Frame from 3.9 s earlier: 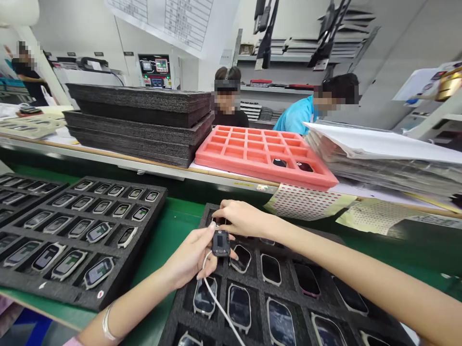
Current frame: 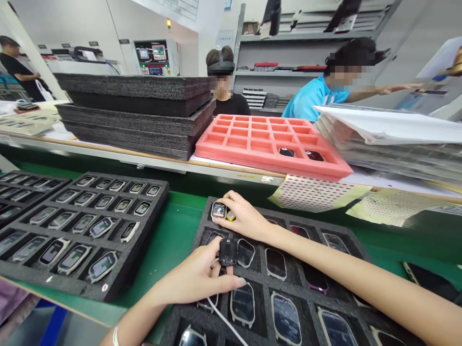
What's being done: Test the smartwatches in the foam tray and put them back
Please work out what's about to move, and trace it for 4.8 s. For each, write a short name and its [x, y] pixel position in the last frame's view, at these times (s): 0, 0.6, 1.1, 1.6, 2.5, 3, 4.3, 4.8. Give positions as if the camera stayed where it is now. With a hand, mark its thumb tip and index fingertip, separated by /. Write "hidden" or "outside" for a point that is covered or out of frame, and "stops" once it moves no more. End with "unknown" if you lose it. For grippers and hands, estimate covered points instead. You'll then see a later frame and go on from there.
black charging dock with white cable: [228, 252] [208, 223] [205, 221] [199, 220] [201, 233] [199, 241] hidden outside
silver smartwatch with yellow battery: [219, 210] [225, 199] [227, 228] [220, 230] [226, 241] [227, 242] hidden [214, 215]
left hand: [243, 281]/[232, 264] [221, 230]/[220, 227] [223, 239]/[219, 221] [212, 234]/[209, 221] [222, 235]/[215, 236] [219, 237]/[218, 249] unknown
right hand: [215, 218]/[214, 204] [224, 198]/[218, 198] [228, 240]/[219, 219] unknown

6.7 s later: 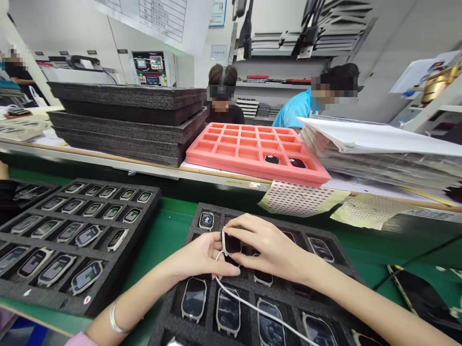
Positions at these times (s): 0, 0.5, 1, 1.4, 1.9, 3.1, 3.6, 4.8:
silver smartwatch body: [231, 241] [226, 248] [227, 247] [228, 249] [228, 250] [236, 227] stops
silver smartwatch body: [258, 231] [258, 231] [258, 231] [258, 231] [258, 231] [258, 233] [237, 244] [228, 250]
left hand: [241, 271]/[241, 248] [239, 254]/[234, 255] [241, 252]/[235, 253] [241, 256]/[241, 251] [240, 257]/[236, 255] [244, 267]/[239, 254] [243, 274]/[241, 249] [239, 257]/[240, 254]
right hand: [237, 253]/[225, 237] [227, 262]/[216, 235] [226, 264]/[221, 232] [225, 265]/[223, 239] [226, 261]/[225, 240] [258, 242]/[254, 230] [242, 250]/[239, 229] [227, 268]/[222, 236]

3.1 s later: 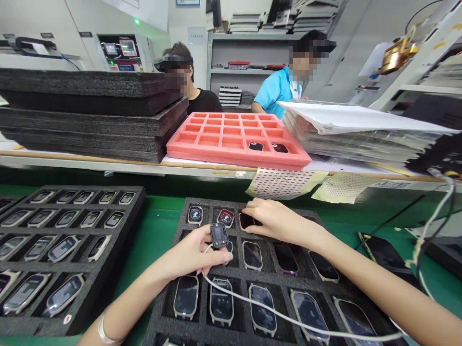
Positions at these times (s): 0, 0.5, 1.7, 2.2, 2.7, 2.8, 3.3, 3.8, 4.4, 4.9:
black charging dock with white cable: [219, 235] [216, 236] hidden [220, 241] [222, 240] [221, 242] [208, 243] hidden hidden hidden
silver smartwatch body: [247, 220] [224, 235] [216, 242] [250, 220] stops
silver smartwatch body: [271, 223] [271, 223] [271, 223] [274, 223] [277, 224] [278, 223] [213, 238] [212, 244] [212, 255] [217, 253]
left hand: [233, 256]/[228, 244] [232, 264]/[230, 239] [228, 248]/[229, 243] [234, 256]/[231, 241] [236, 261]/[233, 247] [236, 263]/[232, 247] [228, 247]/[227, 238] [227, 247]/[224, 245] [222, 265]/[225, 264] [230, 261]/[230, 253]
right hand: [247, 229]/[242, 218] [230, 241]/[226, 220] [216, 260]/[210, 228] [251, 226]/[244, 209] [278, 230]/[271, 221] [277, 227]/[271, 217] [219, 247]/[210, 230] [217, 252]/[207, 232] [224, 253]/[208, 236] [227, 270]/[210, 237]

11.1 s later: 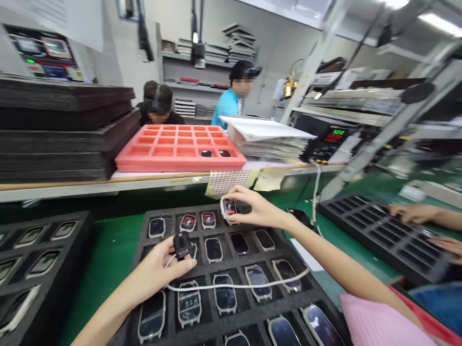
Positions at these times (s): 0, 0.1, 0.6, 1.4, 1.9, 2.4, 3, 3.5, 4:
black charging dock with white cable: [183, 246] [187, 249] hidden hidden hidden hidden hidden hidden [193, 271]
silver smartwatch body: [229, 208] [255, 207] [253, 214] stops
silver smartwatch body: [264, 239] [264, 239] [274, 249] [187, 253] [180, 258] [184, 260] [186, 264] [186, 265] [272, 240]
right hand: [230, 220]/[223, 203] [252, 216]/[246, 202] [276, 262]/[267, 249] [193, 266]/[185, 244] [184, 271]/[174, 247] [189, 278]/[180, 253] [188, 285]/[182, 254] [187, 281]/[183, 261] [271, 246]/[263, 231]

